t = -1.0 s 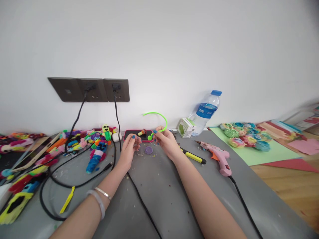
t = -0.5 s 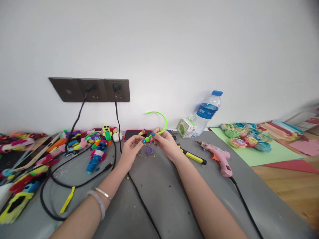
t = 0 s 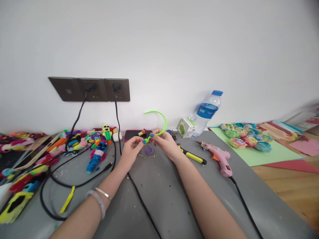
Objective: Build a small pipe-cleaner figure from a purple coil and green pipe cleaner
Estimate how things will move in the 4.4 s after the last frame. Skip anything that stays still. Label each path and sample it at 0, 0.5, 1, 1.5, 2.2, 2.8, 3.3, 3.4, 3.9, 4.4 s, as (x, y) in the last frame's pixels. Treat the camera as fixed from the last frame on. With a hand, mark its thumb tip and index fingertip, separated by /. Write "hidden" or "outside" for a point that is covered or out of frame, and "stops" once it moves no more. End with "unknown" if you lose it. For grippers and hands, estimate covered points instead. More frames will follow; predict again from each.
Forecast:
pink hot glue gun: (219, 154) (219, 154) (219, 154) (219, 154) (219, 154) (234, 148) (177, 143) (177, 145) (173, 145) (173, 145)
right hand: (151, 134)/(153, 136) (151, 142)/(156, 141) (153, 140)/(157, 140) (151, 140)/(155, 138) (221, 151)/(232, 162) (228, 157)/(230, 163) (175, 152)/(171, 154) (174, 153)/(170, 157) (171, 155)/(172, 160) (170, 156)/(174, 163)

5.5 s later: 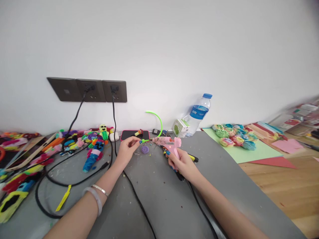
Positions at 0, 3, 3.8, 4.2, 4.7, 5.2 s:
green pipe cleaner: (161, 125) (163, 128) (165, 122) (165, 124) (168, 124) (169, 124)
pink hot glue gun: (170, 144) (225, 164) stops

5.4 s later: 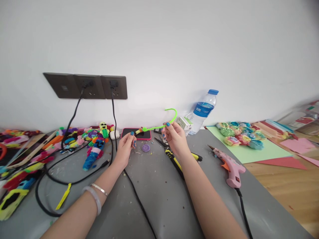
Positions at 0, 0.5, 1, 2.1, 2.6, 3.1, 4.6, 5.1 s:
green pipe cleaner: (171, 122) (169, 123) (167, 124) (167, 124) (164, 124) (159, 126) (162, 127) (163, 126)
left hand: (135, 133)/(133, 143) (138, 135)/(136, 140) (137, 134)/(137, 135) (144, 140)/(143, 142) (151, 149)/(150, 152) (152, 153)/(152, 156) (143, 140)/(144, 139) (142, 141)/(143, 138)

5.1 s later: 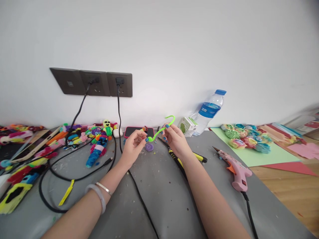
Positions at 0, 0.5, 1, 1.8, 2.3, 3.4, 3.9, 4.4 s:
left hand: (147, 140)/(147, 137) (146, 138)/(149, 138) (142, 134)/(146, 134) (144, 136)/(146, 130) (145, 136)/(144, 135) (148, 139)/(148, 138) (147, 137)/(147, 137) (153, 143)/(151, 145)

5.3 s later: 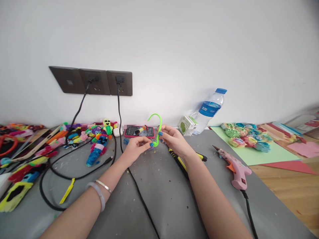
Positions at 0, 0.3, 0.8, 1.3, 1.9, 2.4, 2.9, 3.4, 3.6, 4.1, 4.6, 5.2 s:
green pipe cleaner: (160, 127) (159, 130) (155, 135) (155, 136) (156, 136) (156, 136) (156, 136) (156, 136) (156, 136) (156, 136) (158, 132) (164, 128)
left hand: (153, 143)/(152, 146) (155, 147)/(154, 150) (158, 151)/(157, 152) (157, 152)/(157, 152) (157, 152)/(156, 152) (158, 152)/(156, 152) (158, 152)/(156, 152) (158, 153)/(156, 152) (158, 153)/(157, 152) (157, 152)/(156, 152) (155, 145)/(154, 148) (140, 130)/(140, 136)
right hand: (159, 133)/(158, 133) (157, 137)/(157, 137) (155, 142)/(153, 143) (154, 145)/(154, 145) (154, 145)/(154, 145) (154, 146)/(153, 145) (154, 146)/(153, 146) (154, 146)/(153, 146) (154, 146)/(153, 145) (154, 145)/(153, 145) (154, 141)/(156, 141) (158, 133)/(158, 133)

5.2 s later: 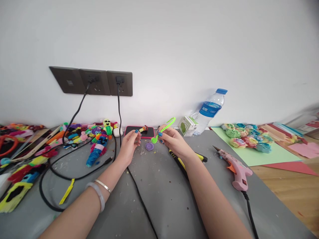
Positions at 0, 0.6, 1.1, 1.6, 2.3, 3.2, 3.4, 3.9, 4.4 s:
green pipe cleaner: (164, 128) (169, 126) (178, 122) (176, 122) (171, 129) (166, 132) (166, 131) (168, 127) (167, 127)
left hand: (140, 131)/(140, 136) (141, 133)/(139, 138) (141, 133)/(138, 139) (136, 131)/(135, 141) (139, 132)/(139, 134) (145, 135)/(144, 136) (144, 136)/(142, 136) (145, 136)/(143, 136) (148, 139)/(147, 141)
right hand: (159, 133)/(158, 133) (163, 129)/(163, 129) (172, 121)/(172, 122) (171, 122)/(169, 123) (160, 130)/(160, 131) (154, 135)/(155, 136) (156, 133)/(157, 133) (158, 130)/(159, 131) (159, 131)/(160, 130)

